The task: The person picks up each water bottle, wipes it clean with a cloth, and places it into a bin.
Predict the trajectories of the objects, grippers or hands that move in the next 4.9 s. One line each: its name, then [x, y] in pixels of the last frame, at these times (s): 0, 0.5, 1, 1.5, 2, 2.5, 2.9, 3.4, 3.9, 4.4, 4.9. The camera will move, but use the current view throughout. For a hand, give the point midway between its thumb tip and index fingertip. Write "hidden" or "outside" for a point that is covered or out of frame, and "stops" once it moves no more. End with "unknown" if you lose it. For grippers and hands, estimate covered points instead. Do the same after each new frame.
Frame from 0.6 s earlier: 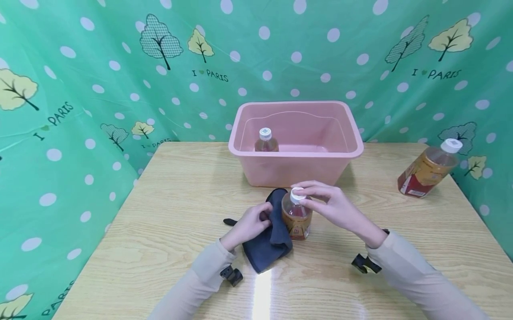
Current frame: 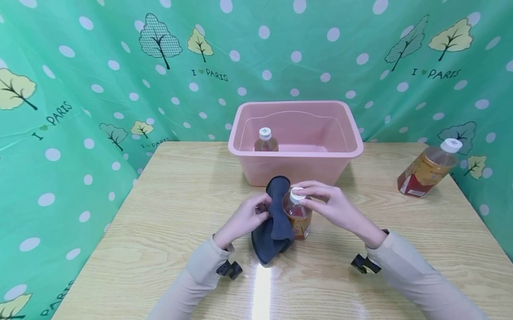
dark gray cloth: [273, 224] [274, 224] [272, 232] [270, 236] [270, 236] [273, 227] [274, 222] [272, 226] [271, 232] [269, 236] [267, 234]

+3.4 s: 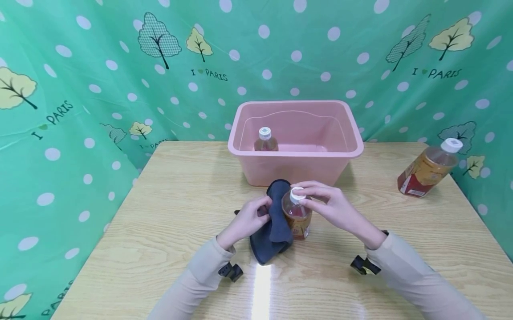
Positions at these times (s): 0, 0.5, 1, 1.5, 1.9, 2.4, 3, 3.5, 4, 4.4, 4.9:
dark gray cloth: [273, 227] [271, 233] [269, 236] [267, 234] [262, 233] stops
tea bottle with white cap: [297, 216] [296, 216] [297, 217] [296, 217] [297, 217] [302, 204] [302, 171] [304, 141] [305, 110] [303, 107] [296, 122]
left hand: [268, 215] [268, 219] [269, 222] [263, 220] [257, 220] stops
right hand: [296, 199] [296, 200] [296, 200] [295, 202] [296, 201] [301, 181] [302, 136] [303, 97] [308, 60] [302, 61] [292, 83]

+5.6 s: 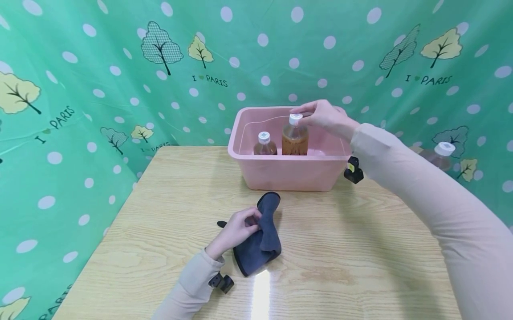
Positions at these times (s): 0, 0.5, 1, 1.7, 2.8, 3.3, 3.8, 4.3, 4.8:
right hand: [290, 117] [290, 132] [291, 139] [291, 141] [317, 129] [351, 120] [398, 119] [432, 127] [447, 137]

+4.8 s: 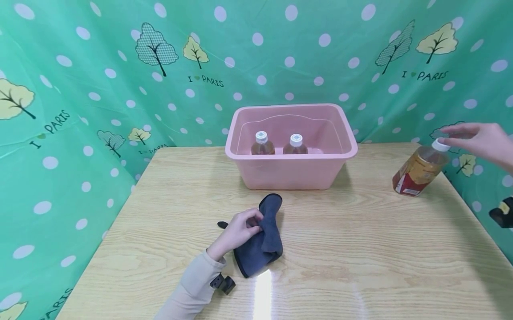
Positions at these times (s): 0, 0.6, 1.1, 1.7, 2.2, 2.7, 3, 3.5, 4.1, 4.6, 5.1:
dark gray cloth: [262, 239] [261, 239] [262, 239] [262, 239] [262, 238] [262, 238] [262, 237] [262, 237] [263, 237] [265, 231] [267, 221]
tea bottle with white cap: [421, 169] [418, 168] [417, 168] [414, 171] [392, 179] [354, 185] [337, 189] [317, 203] [305, 210] [301, 213] [296, 214]
left hand: [258, 227] [258, 227] [257, 226] [257, 225] [257, 225] [256, 224] [256, 224] [256, 223] [258, 221] [257, 211] [257, 201]
right hand: [444, 132] [443, 139] [441, 141] [441, 142] [420, 151] [378, 161] [356, 165] [327, 179] [312, 188] [306, 193] [296, 195]

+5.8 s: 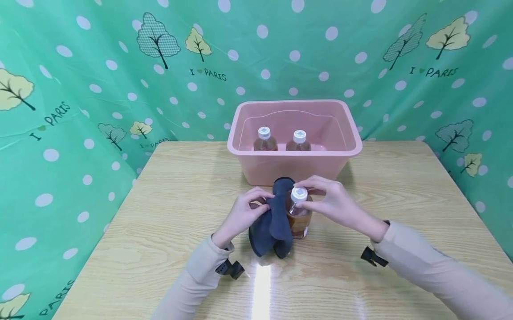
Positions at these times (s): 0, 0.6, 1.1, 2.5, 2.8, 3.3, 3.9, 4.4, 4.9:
dark gray cloth: [273, 222] [274, 226] [272, 228] [272, 230] [273, 225] [273, 229] [270, 235] [271, 233] [273, 227]
left hand: [269, 203] [272, 209] [271, 211] [267, 214] [268, 210] [269, 214] [269, 218] [268, 216] [268, 211]

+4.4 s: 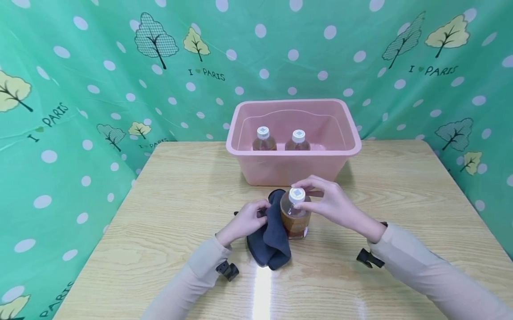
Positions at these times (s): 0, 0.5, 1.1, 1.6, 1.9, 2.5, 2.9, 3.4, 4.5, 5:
dark gray cloth: [271, 233] [273, 227] [271, 233] [270, 236] [268, 234] [264, 231] [262, 227] [268, 222] [275, 225] [272, 235]
left hand: [267, 216] [267, 212] [267, 217] [268, 219] [264, 218] [258, 217] [255, 212] [261, 206] [271, 210] [270, 216]

